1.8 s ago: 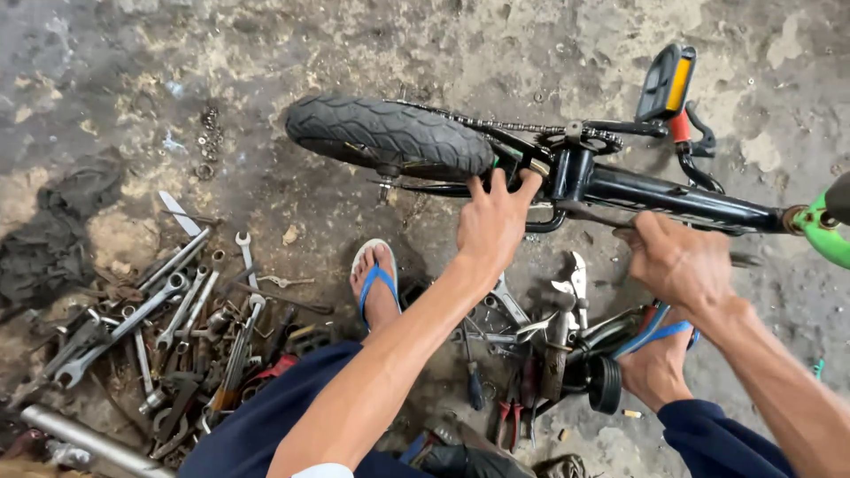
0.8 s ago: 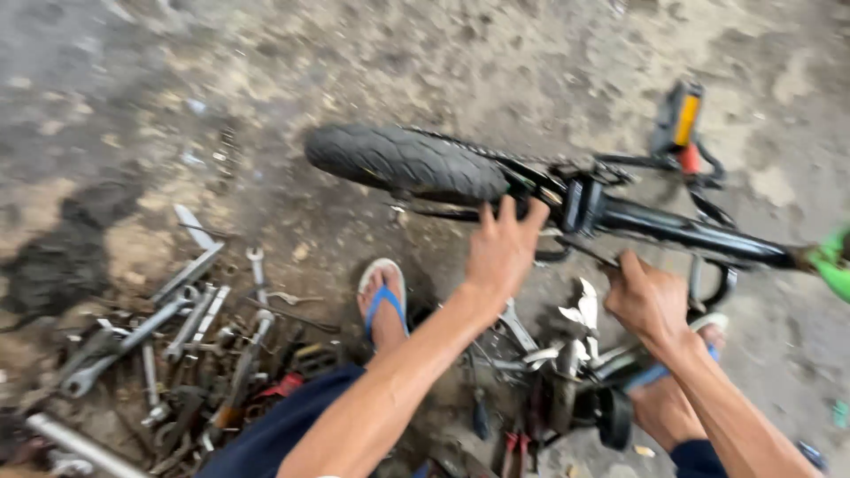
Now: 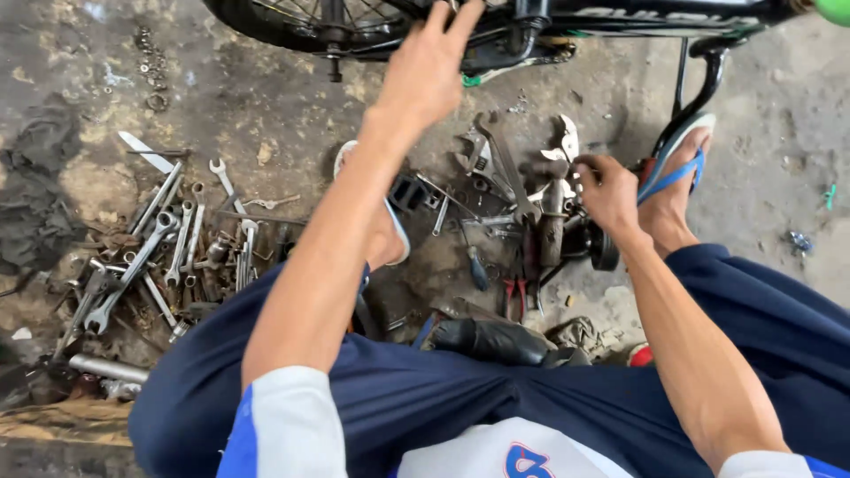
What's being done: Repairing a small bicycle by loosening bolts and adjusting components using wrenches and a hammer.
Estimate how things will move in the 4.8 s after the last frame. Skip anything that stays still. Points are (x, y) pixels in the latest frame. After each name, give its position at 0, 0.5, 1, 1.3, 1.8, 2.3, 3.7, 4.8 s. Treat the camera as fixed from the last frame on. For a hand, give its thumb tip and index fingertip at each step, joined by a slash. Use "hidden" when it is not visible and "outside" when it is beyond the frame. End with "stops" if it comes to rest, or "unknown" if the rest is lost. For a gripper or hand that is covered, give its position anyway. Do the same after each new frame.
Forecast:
screwdriver with dark red handle: (530, 250) (524, 267) (514, 247) (538, 168) (545, 138) (551, 137) (585, 122) (561, 129)
metal hammer: (552, 215) (552, 215) (552, 215) (556, 225) (538, 227) (554, 232) (691, 261) (634, 257)
small black bicycle with green fork: (558, 13) (622, 63) stops
left hand: (437, 72)/outside (397, 131)/(429, 93) (529, 246)/(517, 229) (542, 174)/(536, 167) (547, 136)/(543, 136) (552, 133)/(547, 132) (583, 102)/(577, 100) (565, 119)/(561, 117)
right hand: (580, 174)/(578, 166) (523, 271)/(526, 274) (518, 238)/(518, 256) (542, 244)/(568, 228) (524, 232)/(524, 235) (543, 228)/(533, 244) (676, 252)/(664, 269) (620, 254)/(618, 267)

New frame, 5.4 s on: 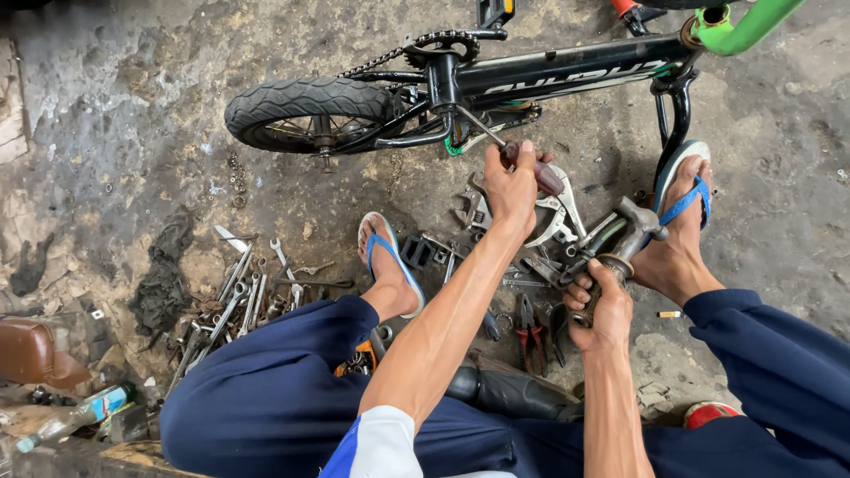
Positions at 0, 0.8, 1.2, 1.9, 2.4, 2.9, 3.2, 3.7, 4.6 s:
metal hammer: (618, 260) (613, 266) (617, 265) (650, 261) (735, 292) (709, 286) (716, 290) (645, 259) (624, 259)
left hand: (525, 146)/(520, 146) (528, 146)/(519, 147) (536, 134)/(519, 130) (532, 135)/(518, 131) (539, 134)/(528, 132) (527, 132)/(519, 130) (531, 134)/(521, 133) stops
right hand: (597, 259)/(600, 271) (590, 262)/(594, 275) (589, 262)/(591, 274) (587, 255)/(587, 269) (658, 262)/(651, 258) (686, 278)/(689, 280) (706, 281)/(707, 285) (619, 265)/(626, 278) (578, 258)/(584, 271)

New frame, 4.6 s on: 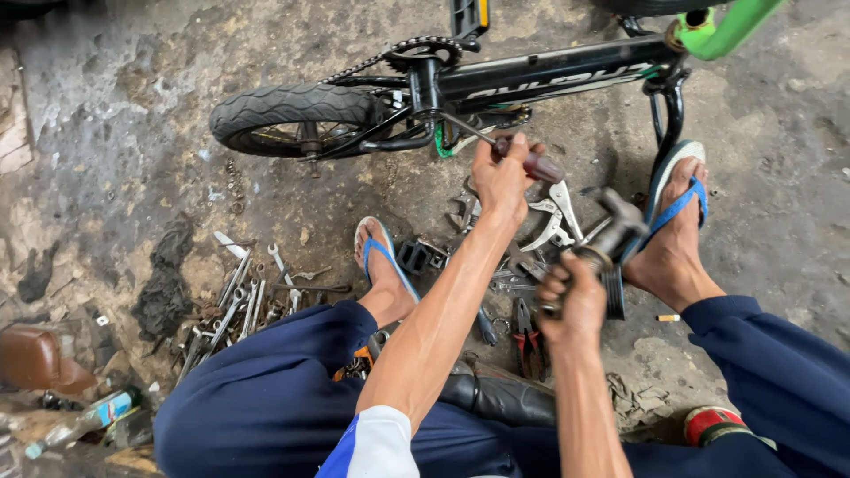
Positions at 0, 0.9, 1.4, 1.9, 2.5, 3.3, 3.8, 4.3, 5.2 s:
large dark double-ended wrench: hidden hidden (436, 224) (425, 241) (365, 165) (379, 109) (465, 166) (352, 101) (298, 113)
screwdriver with dark red handle: (502, 147) (515, 168) (451, 283) stops
metal hammer: (594, 255) (577, 279) (544, 272) (525, 306) stops
small black bicycle with green fork: (449, 88) (449, 88) (449, 88) (449, 88) (471, 86) (474, 95) (485, 97) (484, 94) (501, 88)
left hand: (519, 134)/(509, 129) (534, 164)/(527, 162) (402, 331)/(416, 308) (457, 451)/(451, 439) (401, 140)/(395, 140) (428, 170)/(425, 163) (427, 185)/(426, 174) (410, 160)/(394, 118) (431, 161)/(419, 111)
right hand: (570, 254)/(576, 266) (561, 278)/(566, 285) (541, 294)/(560, 299) (505, 238)/(511, 219) (529, 145)/(523, 132) (520, 109)/(518, 95) (580, 192)/(585, 184) (503, 107)/(521, 96) (446, 116)/(458, 115)

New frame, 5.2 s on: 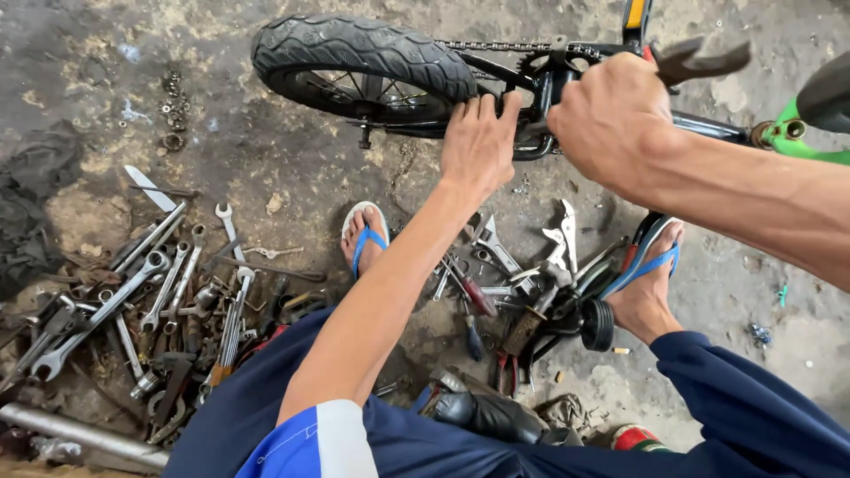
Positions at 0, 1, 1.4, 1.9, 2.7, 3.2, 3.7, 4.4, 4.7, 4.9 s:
large dark double-ended wrench: (631, 93) (536, 159) (649, 190) (663, 86) (546, 171) (611, 234) (680, 282) (718, 258) (623, 249) (617, 243)
small black bicycle with green fork: (574, 104) (581, 110) (582, 112) (585, 97) (598, 99) (586, 105) (592, 103) (599, 97) (595, 99) (591, 99)
left hand: (489, 149)/(510, 96) (494, 140)/(511, 105) (491, 138)/(521, 98) (492, 139)/(518, 97) (503, 139)/(527, 96) (500, 140)/(523, 99) (513, 162)/(525, 96) stops
right hand: (597, 125)/(611, 131) (524, 164)/(514, 174) (623, 168)/(628, 171) (615, 102)/(642, 111) (547, 165)/(537, 174) (564, 136)/(556, 139) (560, 120)/(548, 126) (585, 144)/(557, 144) (560, 247)/(557, 226) (562, 244)/(559, 227)

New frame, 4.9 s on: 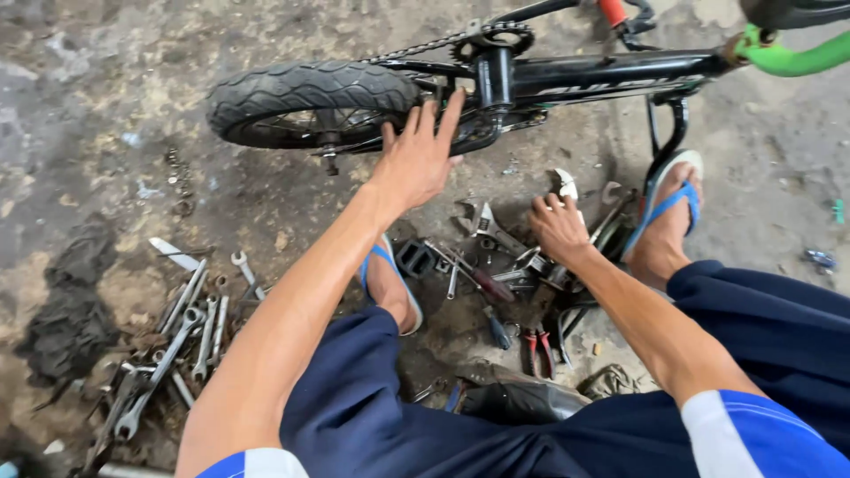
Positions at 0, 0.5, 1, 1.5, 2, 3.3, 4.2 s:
large dark double-ended wrench: (564, 223) (580, 216) (607, 207) (604, 39) (505, 56) (616, 65) (608, 151)
left hand: (460, 155)/(458, 90) (459, 154)/(460, 91) (455, 157)/(458, 95) (443, 152)/(456, 86) (443, 146)/(449, 91) (452, 139)/(454, 90) (446, 146)/(460, 87)
right hand: (545, 229)/(539, 212) (558, 236)/(554, 229) (586, 203)/(584, 202) (528, 98)/(551, 87) (500, 91)/(513, 97) (552, 110)/(545, 92) (558, 142)/(550, 128)

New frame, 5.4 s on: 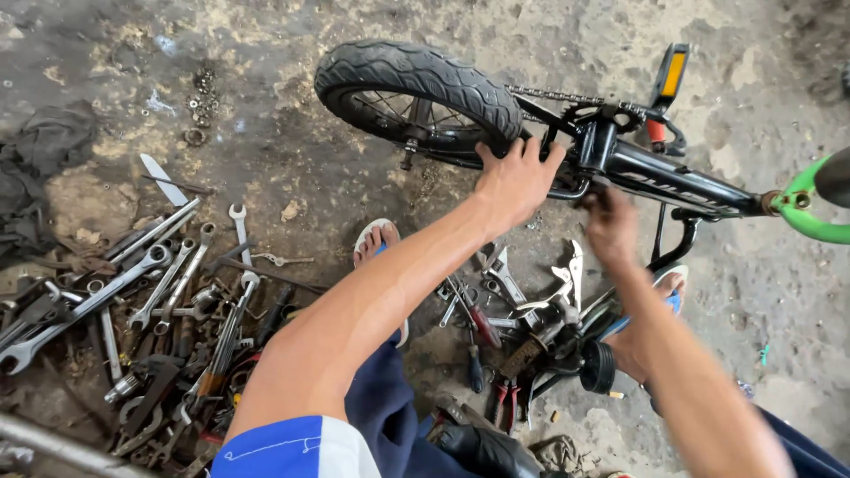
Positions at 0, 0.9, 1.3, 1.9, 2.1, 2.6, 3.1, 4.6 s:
large dark double-ended wrench: (604, 202) (737, 176) (716, 173) (629, 211) (644, 223) (684, 254) (715, 182) (740, 206)
left hand: (529, 176)/(551, 148) (556, 178)/(554, 151) (552, 174)/(554, 149) (536, 172)/(553, 142) (538, 165)/(555, 149) (545, 170)/(561, 147) (549, 181)/(558, 153) (550, 191)/(559, 159)
right hand: (581, 197)/(580, 199) (642, 187)/(662, 181) (640, 182)/(654, 180) (603, 197)/(602, 200) (521, 206)/(515, 203) (643, 232)/(647, 226) (646, 190)/(659, 188) (666, 197)/(678, 191)

